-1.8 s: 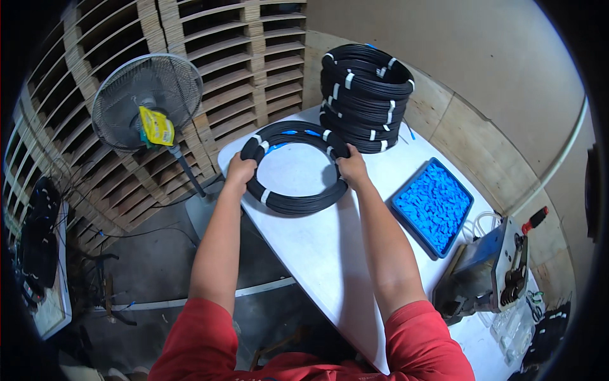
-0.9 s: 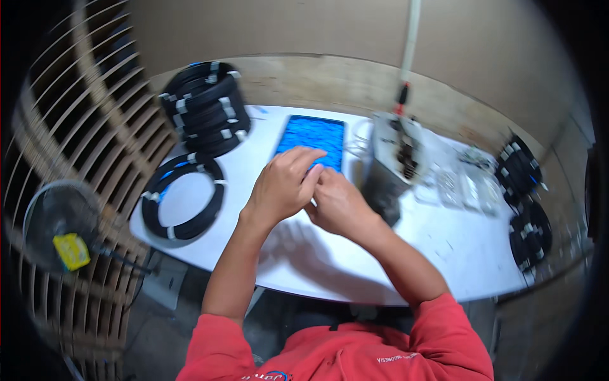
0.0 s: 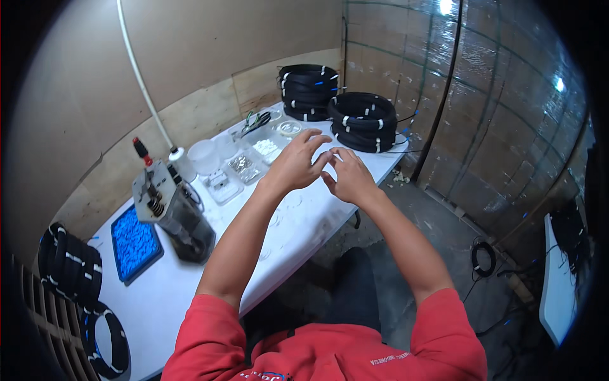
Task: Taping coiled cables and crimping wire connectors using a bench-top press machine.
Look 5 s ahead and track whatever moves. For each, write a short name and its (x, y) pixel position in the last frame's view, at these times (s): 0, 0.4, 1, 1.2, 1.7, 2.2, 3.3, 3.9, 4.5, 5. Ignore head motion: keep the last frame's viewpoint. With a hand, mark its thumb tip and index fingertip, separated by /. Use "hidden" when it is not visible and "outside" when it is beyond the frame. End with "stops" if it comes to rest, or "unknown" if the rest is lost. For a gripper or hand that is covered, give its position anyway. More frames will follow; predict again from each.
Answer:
black cable coil with loose connector ends: (363, 111) (367, 112) (364, 116) (366, 117) (359, 113) (335, 124) (323, 152) (311, 141) (311, 137) (318, 132)
left hand: (328, 154)/(327, 142) (340, 122)/(333, 117) (338, 119)/(334, 123) (341, 121)/(338, 123) (324, 110)/(319, 108) (298, 119)/(288, 115) (284, 129)/(278, 136) (267, 139)/(259, 139) (256, 146)/(256, 141) (277, 154)/(267, 149)
right hand: (327, 174)/(328, 156) (376, 124)/(391, 133) (378, 129)/(388, 135) (380, 132)/(389, 134) (397, 130)/(401, 111) (390, 108)/(398, 91) (331, 103)/(327, 97) (356, 113)/(366, 92) (356, 147)/(359, 138) (361, 148)/(366, 138)

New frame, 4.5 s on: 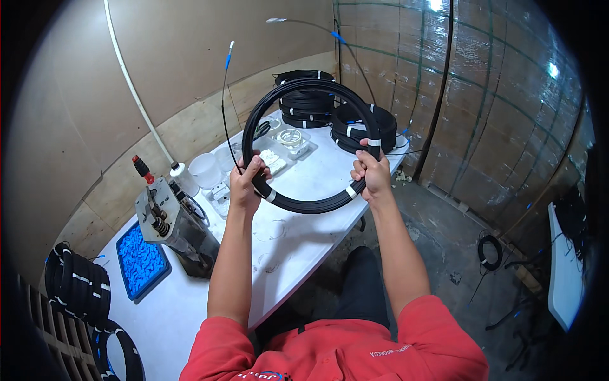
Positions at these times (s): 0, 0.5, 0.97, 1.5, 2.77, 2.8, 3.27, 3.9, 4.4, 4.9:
black cable coil with loose connector ends: (312, 146) (319, 140) (319, 139) (335, 131) (337, 167) (336, 169) (319, 158) (326, 196) (321, 196) (320, 196)
left hand: (258, 158)/(257, 152) (280, 165)/(269, 160) (341, 113)/(352, 76) (314, 88)/(300, 88) (299, 130)/(294, 132) (303, 131)/(298, 132) (275, 145)/(272, 153) (288, 198)/(281, 197) (285, 192)/(279, 183) (283, 189)/(277, 180)
right hand: (358, 152)/(361, 143) (363, 153)/(368, 143) (364, 121)/(362, 108) (365, 109)/(365, 93) (339, 111)/(334, 95) (334, 114)/(326, 101) (360, 152)/(362, 131) (357, 184)/(361, 176) (354, 183)/(358, 173) (355, 178)/(356, 173)

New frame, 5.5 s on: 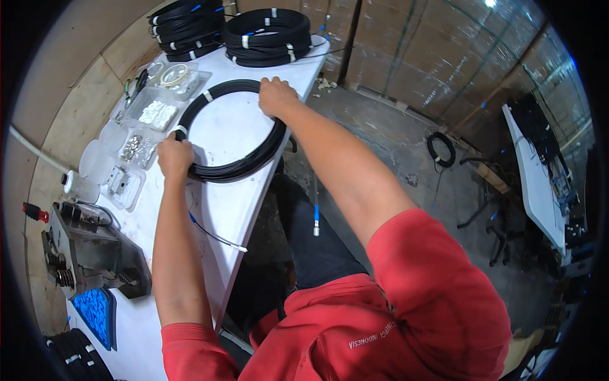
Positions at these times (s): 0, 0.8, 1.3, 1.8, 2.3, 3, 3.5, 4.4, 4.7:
black cable coil with loose connector ends: (230, 131) (237, 133) (230, 133) (239, 129) (226, 132) (214, 146) (202, 156) (198, 163) (201, 161)
left hand: (183, 142)/(176, 136) (187, 147)/(183, 140) (184, 142)/(176, 139) (182, 171)/(190, 170) (184, 198)/(188, 200) (156, 268)/(154, 266) (147, 284)/(144, 279) (136, 282)/(132, 276) (135, 281)/(129, 274)
right hand: (263, 96)/(267, 88) (191, 111)/(198, 110) (262, 93)/(270, 93) (204, 96)/(213, 94) (181, 201)/(182, 192) (168, 239)/(162, 233) (154, 272)/(148, 269) (145, 257)/(137, 255) (143, 257)/(138, 256)

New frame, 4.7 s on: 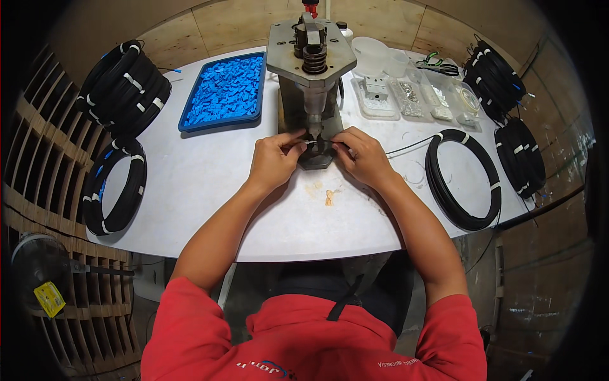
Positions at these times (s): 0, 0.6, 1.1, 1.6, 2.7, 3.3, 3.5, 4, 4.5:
right hand: (336, 147)/(336, 141) (335, 147)/(336, 144) (336, 147)/(337, 144) (337, 147)/(338, 144) (348, 152)/(334, 142) stops

